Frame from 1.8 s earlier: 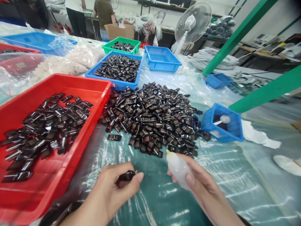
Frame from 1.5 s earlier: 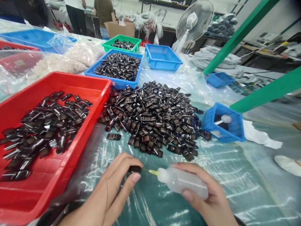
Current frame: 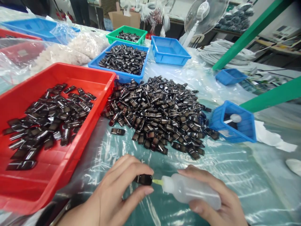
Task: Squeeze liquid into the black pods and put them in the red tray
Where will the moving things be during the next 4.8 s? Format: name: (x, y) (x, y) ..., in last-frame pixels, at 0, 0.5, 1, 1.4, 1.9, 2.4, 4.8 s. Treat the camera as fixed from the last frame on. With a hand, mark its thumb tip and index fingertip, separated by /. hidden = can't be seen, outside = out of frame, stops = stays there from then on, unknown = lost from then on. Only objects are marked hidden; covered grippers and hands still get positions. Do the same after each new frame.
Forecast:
translucent squeeze bottle with yellow nozzle: (193, 191) (197, 191) (198, 189) (197, 188) (197, 186) (185, 157) (192, 160)
black pod: (144, 180) (147, 175) (149, 175) (149, 176) (147, 173) (135, 159) hidden
left hand: (149, 183)/(152, 174) (141, 176)/(154, 167) (141, 179)/(154, 166) (141, 179)/(154, 167) (139, 176)/(152, 164) (138, 165)/(141, 153) (113, 150)/(125, 130)
right hand: (188, 201)/(179, 174) (192, 198)/(183, 174) (195, 198)/(184, 172) (190, 198)/(183, 173) (192, 189)/(183, 169) (190, 167)/(199, 153) (221, 179)/(253, 168)

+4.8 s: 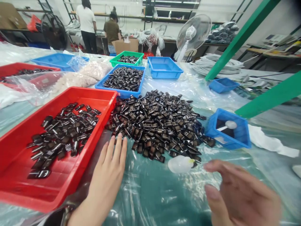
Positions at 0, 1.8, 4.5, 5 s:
translucent squeeze bottle with yellow nozzle: (181, 164) (179, 191) hidden hidden
black pod: hidden (138, 181) (140, 195) (140, 195)
left hand: (115, 159)/(125, 141) (142, 188)/(147, 176) (151, 205)/(151, 197) (151, 203)/(151, 198)
right hand: (206, 181)/(225, 168) (173, 204)/(172, 179) unknown

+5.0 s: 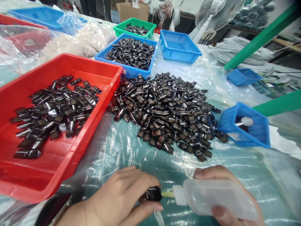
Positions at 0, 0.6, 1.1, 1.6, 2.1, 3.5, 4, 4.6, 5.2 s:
translucent squeeze bottle with yellow nozzle: hidden (212, 194) (215, 189) (215, 187) (214, 187) (193, 161) (193, 161) (193, 161) (199, 163)
black pod: (152, 194) (152, 195) (154, 181) (155, 184) (156, 186) (148, 173) (154, 186) hidden hidden
left hand: (165, 203)/(161, 192) (164, 203)/(160, 193) (150, 188)/(160, 172) (152, 193)/(161, 174) (152, 191)/(162, 174) (139, 176)/(154, 163) (147, 189)/(162, 174) unknown

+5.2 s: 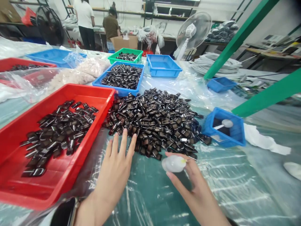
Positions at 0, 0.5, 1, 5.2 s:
translucent squeeze bottle with yellow nozzle: (174, 164) (179, 163) (178, 172) (185, 187)
black pod: hidden (132, 153) (129, 173) (141, 182)
left hand: (124, 155)/(136, 138) (131, 155)/(138, 144) (143, 172)/(138, 176) (139, 187)/(147, 171)
right hand: (167, 170)/(168, 158) (176, 169)/(176, 154) (178, 177)/(174, 159) (190, 186)/(179, 166)

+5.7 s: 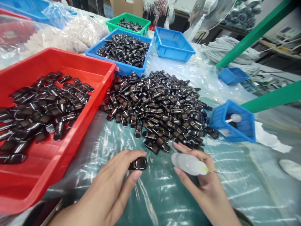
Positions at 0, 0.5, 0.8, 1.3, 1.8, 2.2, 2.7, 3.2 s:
translucent squeeze bottle with yellow nozzle: (189, 164) (190, 159) (190, 159) (190, 159) (190, 159) (191, 158) (206, 166) (203, 172)
black pod: (139, 164) (146, 176) (146, 176) (149, 187) hidden hidden hidden hidden
black pod: (151, 147) (151, 147) (151, 147) (151, 147) (151, 147) (150, 143) (140, 162) (134, 172)
left hand: (136, 173)/(146, 155) (143, 181)/(152, 167) (142, 182)/(153, 168) (141, 190)/(161, 180) (134, 154)/(138, 139) (154, 144)/(151, 144) (139, 157)/(143, 173) (144, 169)/(142, 179)
right hand: (177, 166)/(187, 154) (156, 165)/(147, 159) (158, 173)/(156, 176) (154, 187)/(152, 178) (233, 182)/(269, 172) (186, 165)/(193, 153) (204, 172)/(204, 154) (213, 176)/(194, 157)

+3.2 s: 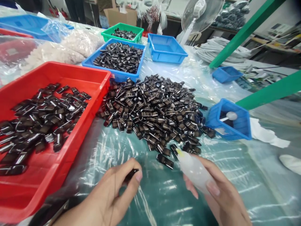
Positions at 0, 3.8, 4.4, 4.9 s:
translucent squeeze bottle with yellow nozzle: (195, 172) hidden (179, 165) (178, 162)
black pod: (131, 176) (145, 185) (129, 159) (127, 161)
left hand: (141, 172)/(139, 183) (142, 188)/(152, 174) (127, 167)/(133, 152) (126, 166)/(134, 154)

